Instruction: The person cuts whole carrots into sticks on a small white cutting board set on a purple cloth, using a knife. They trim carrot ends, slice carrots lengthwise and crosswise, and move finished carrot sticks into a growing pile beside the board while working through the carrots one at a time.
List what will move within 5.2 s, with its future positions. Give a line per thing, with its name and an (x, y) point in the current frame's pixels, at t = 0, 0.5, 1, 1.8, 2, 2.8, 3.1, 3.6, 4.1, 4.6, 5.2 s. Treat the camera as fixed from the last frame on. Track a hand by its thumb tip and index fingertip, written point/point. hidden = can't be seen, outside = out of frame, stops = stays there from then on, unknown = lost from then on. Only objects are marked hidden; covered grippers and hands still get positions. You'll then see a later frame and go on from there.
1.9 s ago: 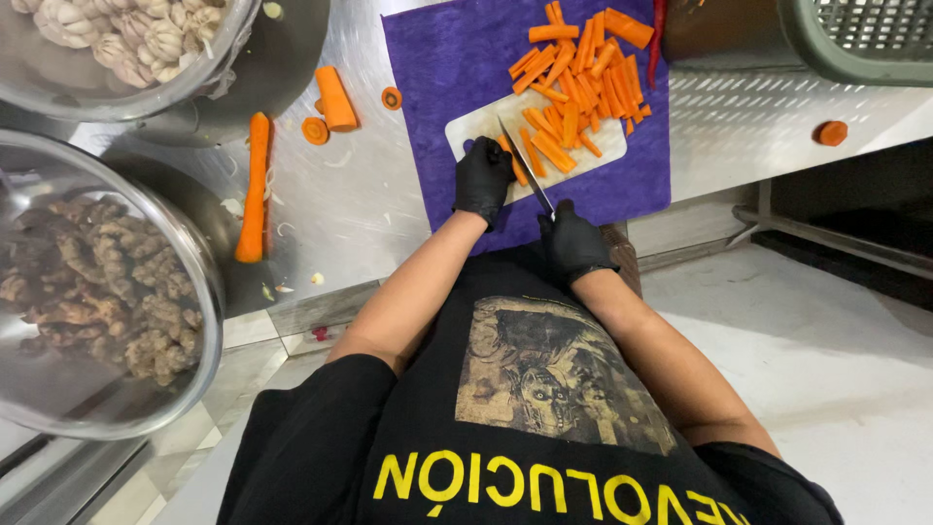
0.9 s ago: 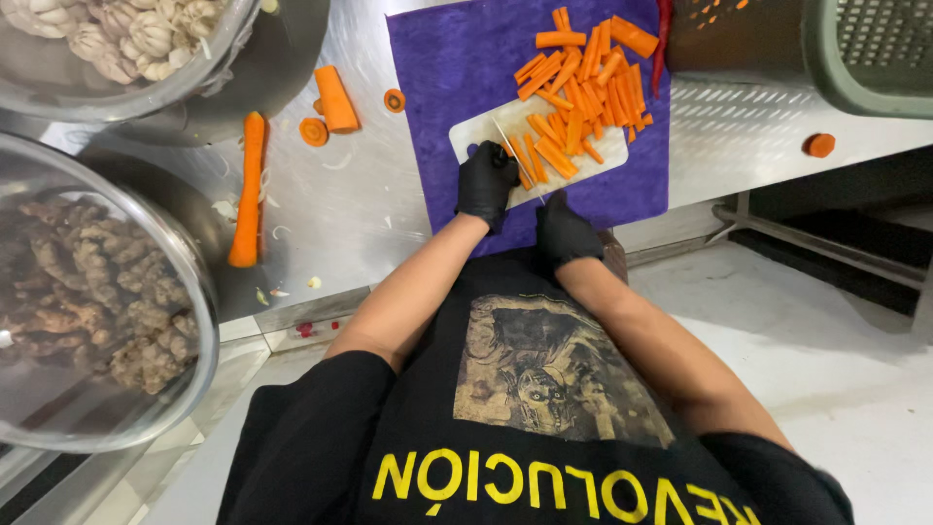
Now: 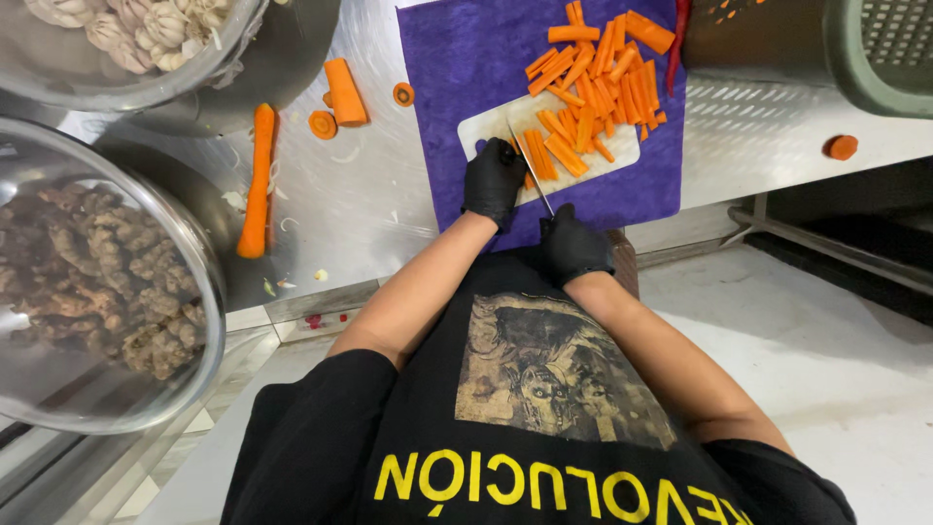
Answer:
kitchen knife: (536, 182) (529, 190) (558, 192) (523, 186) (522, 178) (560, 137) (553, 150) (539, 169) (547, 183) stops
narrow carrot slice: hidden hidden hidden hidden hidden (541, 68) (507, 162) (523, 160) stops
left hand: (522, 155)/(510, 150) (518, 163)/(508, 160) (544, 145)/(550, 140) (549, 130)/(549, 128) (555, 114)/(559, 111) (534, 96)/(535, 58) (508, 166)/(527, 147) (526, 142)/(504, 135) stops
right hand: (536, 231)/(564, 220) (520, 249)/(546, 222) (562, 230)/(575, 223) (528, 212)/(547, 201) (535, 198)/(551, 195) (570, 164)/(589, 164) (561, 184)/(577, 174) (550, 214)/(561, 211) (542, 227)/(568, 215) (553, 218)/(570, 209) (544, 226)/(568, 212)

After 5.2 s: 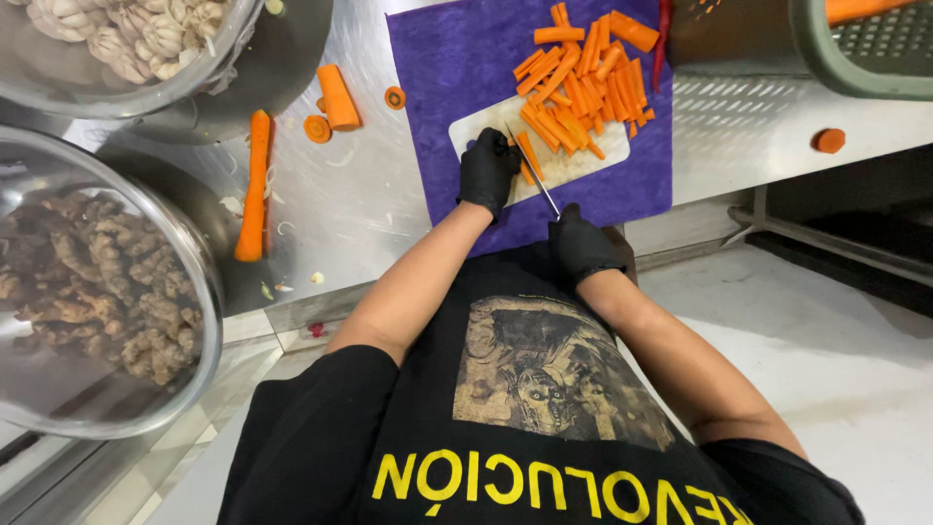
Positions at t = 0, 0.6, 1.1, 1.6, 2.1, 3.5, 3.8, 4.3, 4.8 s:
kitchen knife: (542, 188) (553, 188) (557, 187) (566, 128) (543, 151) (529, 156) stops
thick carrot chunk: (338, 98) (338, 98) (342, 84) (490, 124) (525, 149) (522, 156) stops
narrow carrot slice: (525, 165) (530, 149) (527, 144) hidden hidden hidden hidden hidden hidden
left hand: (518, 147)/(505, 141) (529, 138)/(513, 132) (361, 79)/(326, 81) (493, 114)/(491, 106) (514, 164)/(521, 129) (531, 163)/(513, 166) (526, 162)/(515, 167) (527, 154)/(515, 163) (527, 163)/(514, 164)
right hand: (541, 228)/(565, 214) (546, 228)/(572, 218) (552, 194)/(570, 187) (576, 161)/(595, 160) (556, 194)/(573, 195) (543, 199)/(562, 198) (533, 186)/(553, 185) (541, 203)/(562, 200) (538, 203)/(558, 201)

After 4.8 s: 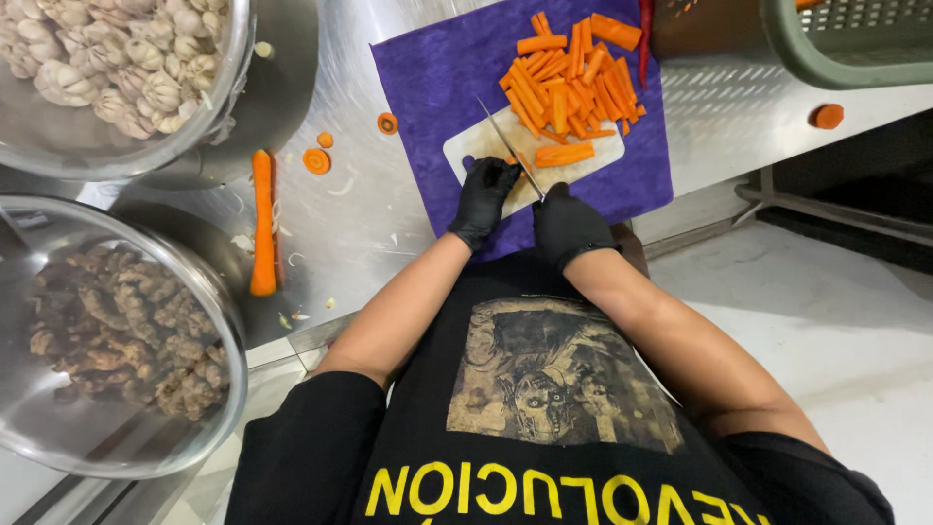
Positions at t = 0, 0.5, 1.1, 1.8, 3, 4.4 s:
kitchen knife: (519, 160) (513, 161) (524, 154) (550, 152) (526, 120) (537, 169)
thick carrot chunk: (518, 163) (516, 165) (515, 164) (508, 180) (426, 179) (426, 179)
flat carrot slab: hidden hidden (541, 136) (541, 136) (510, 155) (524, 154)
left hand: (524, 166)/(512, 168) (519, 169)/(508, 173) (523, 153)/(514, 160) (518, 186)/(510, 167) (499, 171)/(486, 153) (523, 144)/(502, 136)
right hand: (539, 205)/(559, 200) (528, 203)/(548, 200) (542, 202)/(563, 196) (562, 203)/(582, 196) (513, 168)/(534, 158) (550, 211)/(566, 205)

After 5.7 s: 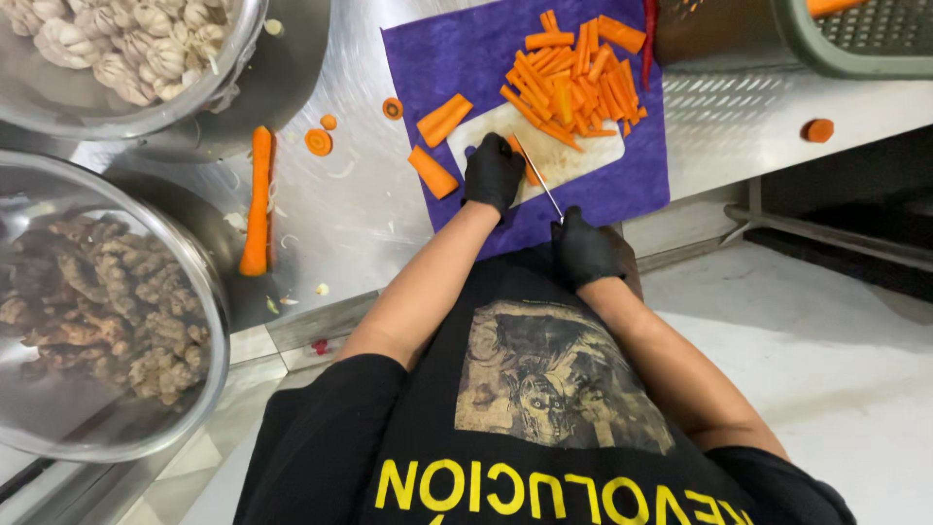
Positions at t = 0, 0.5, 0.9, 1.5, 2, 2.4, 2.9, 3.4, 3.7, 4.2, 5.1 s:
kitchen knife: (544, 185) (547, 194) (540, 165) (555, 154) (529, 170) (539, 191) (539, 165) (537, 188) (526, 175) (588, 184) (534, 184)
wide carrot slab: (445, 120) (445, 120) (449, 114) (510, 153) (513, 156) (515, 164) (514, 161) (513, 159) (512, 160) (515, 172) hidden
left hand: (524, 153)/(507, 148) (519, 166)/(515, 126) (483, 145)/(485, 111) (513, 152)/(499, 150) (524, 149)/(502, 156) (525, 158)/(505, 161) (518, 161)/(505, 168) (516, 159)/(510, 162) (517, 155)/(510, 158) (509, 155)/(535, 141) (506, 183)/(498, 139)
right hand: (554, 225)/(569, 220) (551, 221)/(569, 214) (549, 209)/(566, 199) (571, 193)/(586, 192) (531, 220)/(557, 207) (527, 243)/(566, 218) (541, 199)/(560, 193) (542, 219)/(562, 214) (530, 206)/(548, 199) (589, 227)/(602, 225) (546, 225)/(564, 217)

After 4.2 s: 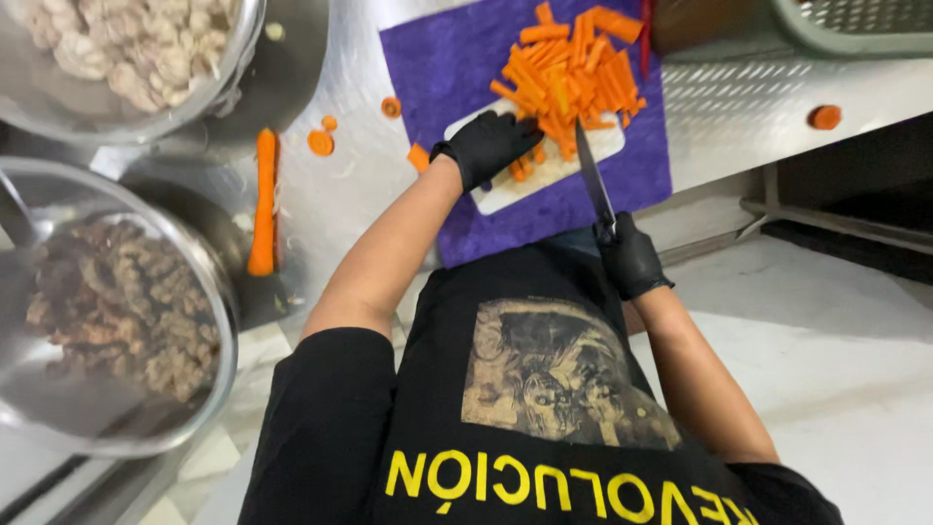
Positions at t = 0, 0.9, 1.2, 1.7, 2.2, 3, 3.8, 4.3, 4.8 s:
kitchen knife: (593, 179) (538, 180) (541, 180) (533, 161) (547, 114) (537, 181) (521, 167) (532, 195) (521, 173)
thick carrot chunk: (418, 157) (418, 157) (418, 157) (418, 157) (422, 157) (508, 161) (509, 163) stops
bunch of carrot sticks: (531, 155) (514, 150) (517, 149) (512, 151) hidden hidden hidden hidden hidden
left hand: (512, 153)/(538, 137) (511, 181)/(501, 137) (511, 184)/(499, 149) (498, 162)/(490, 137) (450, 179)/(415, 168) (516, 153)/(500, 159) (517, 165)/(509, 170) (510, 166)/(506, 178) (509, 171)/(503, 181)
right hand: (596, 223)/(609, 221) (551, 221)/(569, 213) (560, 213)/(575, 202) (553, 201)/(572, 192) (567, 141)/(587, 134) (547, 216)/(562, 215) (532, 210)/(548, 194) (546, 228)/(559, 226) (534, 218)/(554, 214)

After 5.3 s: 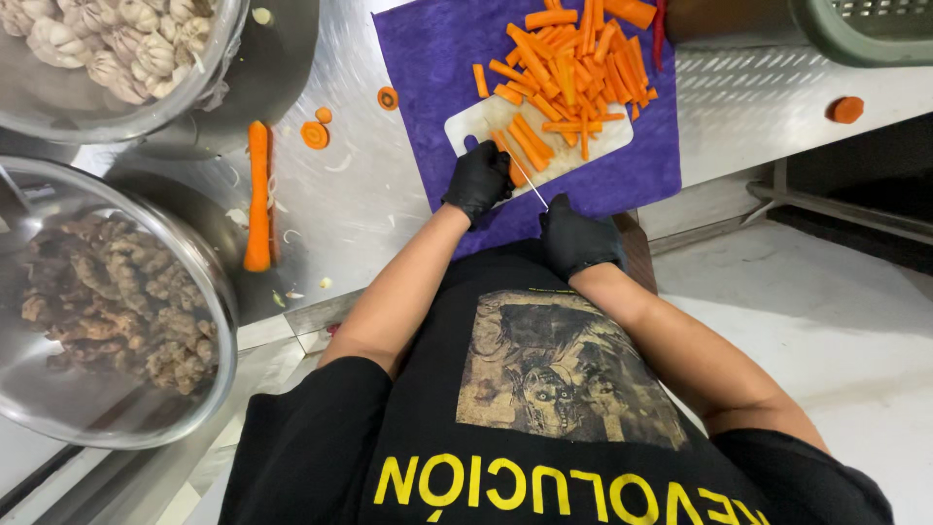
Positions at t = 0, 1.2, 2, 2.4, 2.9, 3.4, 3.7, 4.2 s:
kitchen knife: (531, 184) (544, 177) (543, 178) (535, 178) (531, 156) (543, 183) (542, 184) (532, 174)
left hand: (509, 153)/(503, 164) (524, 164)/(503, 156) (525, 152)/(507, 150) (524, 154)/(508, 150) (519, 160)/(506, 154) (524, 159)/(506, 154) (529, 163)/(514, 156) (525, 169)/(515, 163)
right hand: (542, 225)/(563, 214) (549, 205)/(573, 190) (552, 207)/(571, 201) (545, 227)/(566, 211) (538, 208)/(562, 189) (535, 232)/(570, 208) (539, 233)/(566, 209) (550, 214)/(562, 211)

